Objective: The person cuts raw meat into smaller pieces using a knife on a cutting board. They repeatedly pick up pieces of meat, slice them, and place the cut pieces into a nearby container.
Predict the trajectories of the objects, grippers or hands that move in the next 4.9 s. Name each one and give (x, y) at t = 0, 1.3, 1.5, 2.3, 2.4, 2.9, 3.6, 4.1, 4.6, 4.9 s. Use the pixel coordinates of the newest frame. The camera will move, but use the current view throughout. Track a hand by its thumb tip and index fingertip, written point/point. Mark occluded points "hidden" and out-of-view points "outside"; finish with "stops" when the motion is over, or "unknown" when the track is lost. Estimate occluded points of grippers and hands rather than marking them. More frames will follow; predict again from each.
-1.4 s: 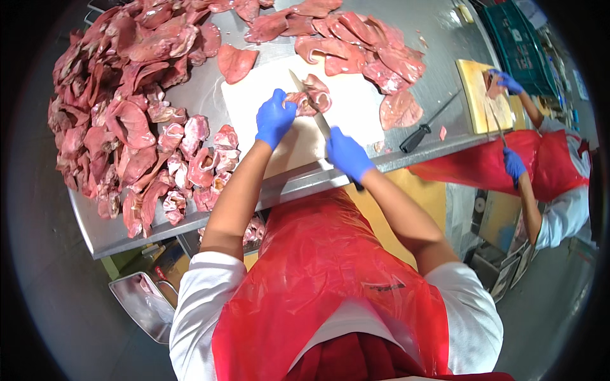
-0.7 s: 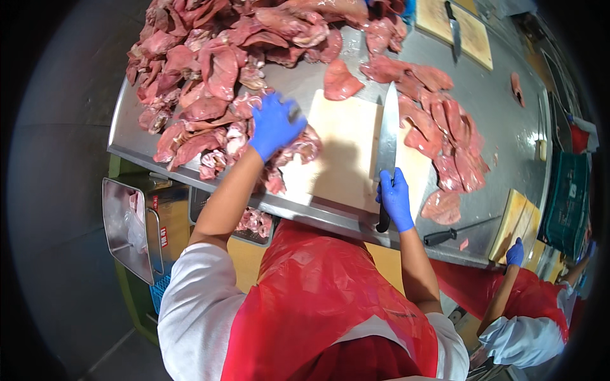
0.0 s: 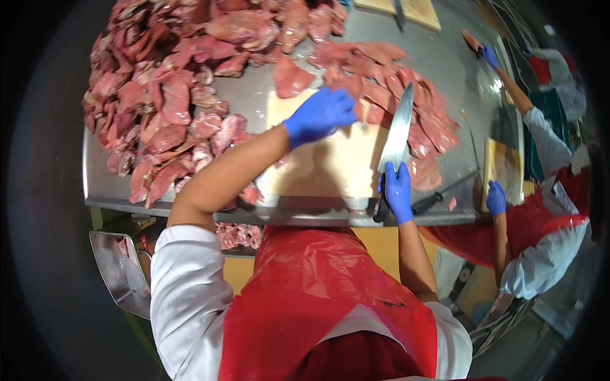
large black-handled chef's knife: (395, 148) (362, 166) (357, 139) (371, 140) (363, 136) (369, 169) (372, 211) (348, 130) (382, 139) (415, 166)
flat pink pig ear: (351, 93) (353, 144) (344, 146) (307, 107) (307, 107) (307, 107) (307, 107) (307, 107) (318, 97) (395, 115)
gristly pig ear base: hidden (365, 125) (373, 129) (349, 140) (351, 140) (361, 144) (360, 159) (288, 156) (266, 126) (266, 126)
left hand: (345, 118)/(346, 116) (344, 155)/(338, 140) (339, 149)/(331, 138) (345, 137)/(335, 120) (347, 138)/(340, 125) (356, 139)/(350, 131) (348, 105)/(348, 101) (325, 155)/(321, 156) (329, 105)/(320, 87) (348, 95)/(330, 73)
right hand: (386, 164)/(387, 169) (370, 194)/(374, 189) (362, 160)/(364, 155) (370, 164)/(376, 164) (365, 155)/(371, 153) (373, 197)/(378, 194) (380, 230)/(384, 229) (346, 137)/(338, 134) (374, 150)/(372, 151) (399, 166)/(398, 165)

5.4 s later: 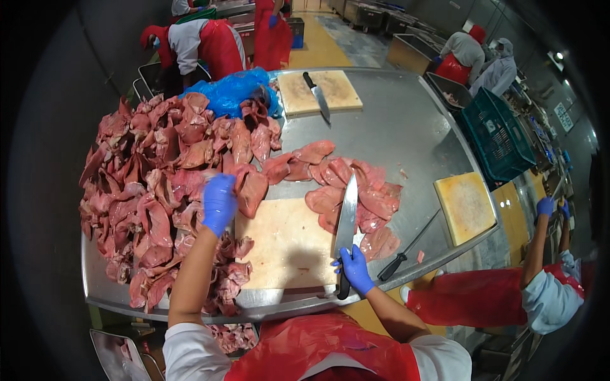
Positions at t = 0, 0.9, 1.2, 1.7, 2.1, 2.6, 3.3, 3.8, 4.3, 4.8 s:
large black-handled chef's knife: (345, 233) (325, 232) (348, 247) (302, 230) (311, 245) (349, 266) (311, 231) (300, 241) (357, 235) (242, 231)
pink pig ear with pale base: (217, 181) (299, 233) (302, 232) (299, 226) (300, 232) (275, 183) (269, 167) stops
pale pig ear base: hidden hidden hidden hidden (307, 222) (305, 224) (290, 233) (291, 227) (263, 226) hidden
left hand: (229, 192)/(230, 186) (307, 254)/(288, 228) (309, 257)/(291, 236) (294, 247)/(287, 238) (300, 254)/(298, 253) (288, 197)/(274, 191) (286, 248)/(276, 237) (288, 245)/(283, 239) (303, 218)/(294, 208) (186, 228)/(174, 227)
right hand: (340, 249)/(341, 250) (323, 242)/(323, 241) (345, 261)/(345, 263) (320, 251)/(321, 247) (322, 261)/(322, 252) (364, 285)/(367, 280) (321, 248)/(324, 246) (316, 259)/(317, 250) (365, 256)/(365, 256) (242, 240)/(244, 243)

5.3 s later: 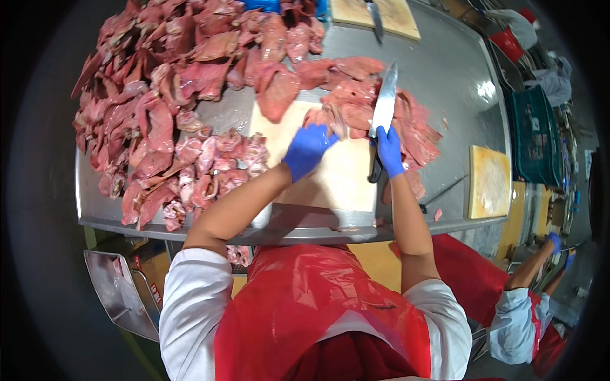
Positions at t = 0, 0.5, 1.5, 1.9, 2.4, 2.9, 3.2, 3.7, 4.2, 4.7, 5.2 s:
large black-handled chef's knife: (382, 116) (342, 147) (365, 198) (379, 176) (347, 178) (365, 193) (401, 180) (363, 128) (377, 91) (405, 110) (353, 129)
rounded pink pig ear: (322, 119) (313, 142) (217, 116) stops
small pale meat piece: hidden (322, 125) (331, 124) (339, 144) (334, 154) (312, 91) (311, 89) (308, 86) (291, 152) stops
reddish pig ear: hidden hidden hidden hidden hidden hidden hidden hidden (192, 142) (331, 131) (344, 148)
left hand: (325, 144)/(336, 136) (317, 163)/(306, 141) (223, 126)/(214, 113) (325, 158)/(330, 134) (323, 163)/(321, 155) (308, 121)/(300, 114) (359, 128)/(356, 110) (320, 100)/(321, 84) (219, 152)/(197, 134) (334, 137)/(341, 127) (331, 161)/(330, 149)
right hand: (379, 127)/(375, 126) (351, 170)/(354, 171) (369, 218)/(374, 218) (372, 195)/(374, 199) (359, 206)/(361, 195) (368, 212)/(370, 209) (393, 198)/(393, 200) (358, 145)/(355, 145) (375, 95)/(376, 95) (401, 121)/(398, 120) (359, 156)/(365, 152)

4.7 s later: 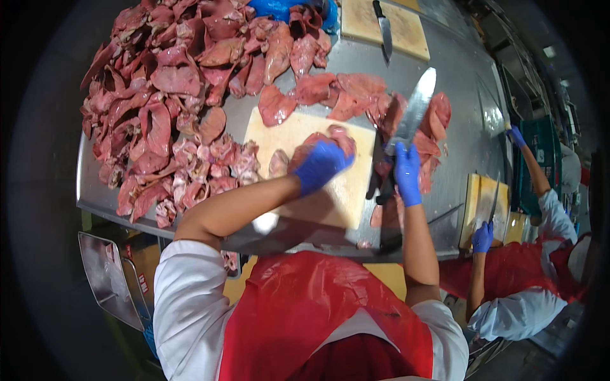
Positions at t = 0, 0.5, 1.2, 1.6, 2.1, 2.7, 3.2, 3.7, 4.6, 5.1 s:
large black-handled chef's knife: (403, 133) (345, 149) (350, 203) (375, 204) (367, 222) (361, 202) (337, 140) (326, 141) (279, 128) (361, 166)
reddish pig ear: (322, 149) (333, 164) (311, 129) (324, 102) (381, 112) (421, 153) stops
red gristly pig ear base: (340, 137) (347, 146) (350, 164) (350, 164) (350, 164) (332, 166) (330, 157) (336, 148) (248, 149) (248, 149)
narrow pink pig ear: hidden hidden hidden hidden hidden hidden hidden hidden (209, 108) (319, 138)
left hand: (328, 154)/(336, 145) (323, 177)/(322, 166) (301, 118)/(298, 113) (309, 103)/(306, 93) (391, 106)/(376, 78) (317, 178)/(323, 160) (322, 167)/(322, 154) (321, 163)/(316, 158) (217, 111)/(210, 100) (315, 140)/(316, 137)
right hand: (398, 144)/(396, 143) (349, 176)/(355, 173) (358, 225)/(362, 222) (370, 229)/(372, 232) (361, 244)/(364, 242) (355, 225)/(357, 226) (346, 168)/(350, 163) (337, 167)/(338, 161) (275, 137)/(275, 137) (353, 175)/(352, 176)

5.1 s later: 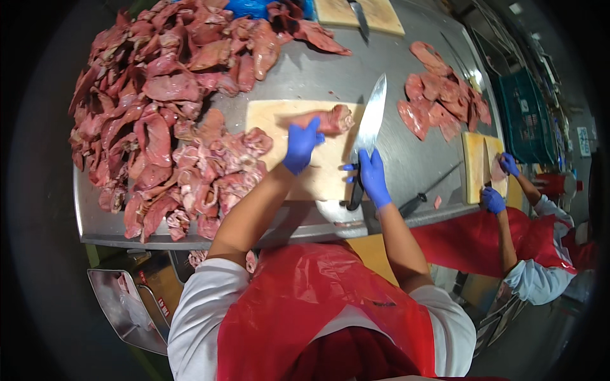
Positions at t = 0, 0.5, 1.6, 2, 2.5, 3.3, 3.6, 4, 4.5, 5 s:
large black-handled chef's knife: (366, 141) (363, 144) (390, 183) (370, 154) (344, 145) (346, 197) (328, 132) (318, 141) (369, 150) (369, 124)
narrow pink pig ear: (322, 121) (335, 142) (365, 99) (387, 105) stops
pink gristly pig ear base: (341, 118) (343, 137) (351, 129) (308, 133) (318, 141) (304, 123) (265, 126) stops
smooth pink pig ear: hidden hidden hidden hidden (248, 72) (248, 72) (248, 72) (244, 76) (299, 102) (336, 147)
left hand: (319, 123)/(319, 120) (318, 154)/(319, 131) (350, 112)/(342, 94) (315, 156)/(326, 150) (309, 144)/(305, 144) (297, 116)/(292, 112) (284, 145)/(288, 140) (239, 93)/(233, 80) (301, 103)/(315, 104) (323, 140)/(330, 120)
right hand: (360, 150)/(359, 152) (363, 160)/(365, 158) (385, 197)/(388, 198) (369, 168)/(371, 173) (346, 164)/(350, 162) (353, 214)/(356, 207) (327, 139)/(324, 139) (316, 151)/(315, 151) (366, 157)/(363, 155) (367, 132)/(366, 131)

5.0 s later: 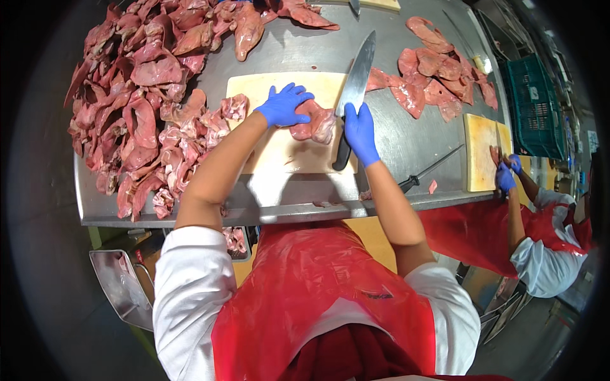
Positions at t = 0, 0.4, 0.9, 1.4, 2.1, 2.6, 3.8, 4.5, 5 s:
large black-handled chef's knife: (351, 98) (328, 113) (320, 125) (387, 200) (325, 121) (357, 141) (267, 114) (389, 126) (320, 117)
smooth pink pig ear: (312, 122) (305, 139) (309, 139) (378, 94) stops
pale pink gristle chunk: (325, 127) (328, 126) (332, 126) (327, 134) (329, 129) (323, 156) (323, 156) hidden hidden
large broad pig ear: (156, 71) (156, 71) (156, 71) (156, 71) (156, 71) (156, 71) (193, 90) (160, 71) (160, 71)
left hand: (302, 116)/(309, 96) (300, 134)/(293, 126) (311, 138)/(307, 132) (326, 131)/(339, 127) (319, 137)/(318, 134) (274, 115)/(275, 110) (180, 107)/(198, 93) (275, 102)/(262, 83) (156, 124)/(150, 131)
right hand: (347, 105)/(348, 106) (326, 142)/(332, 139) (329, 149)/(332, 143) (388, 222)/(390, 224) (333, 150)/(338, 143) (355, 162)/(359, 167) (266, 122)/(264, 119) (383, 136)/(381, 133) (319, 123)/(326, 131)

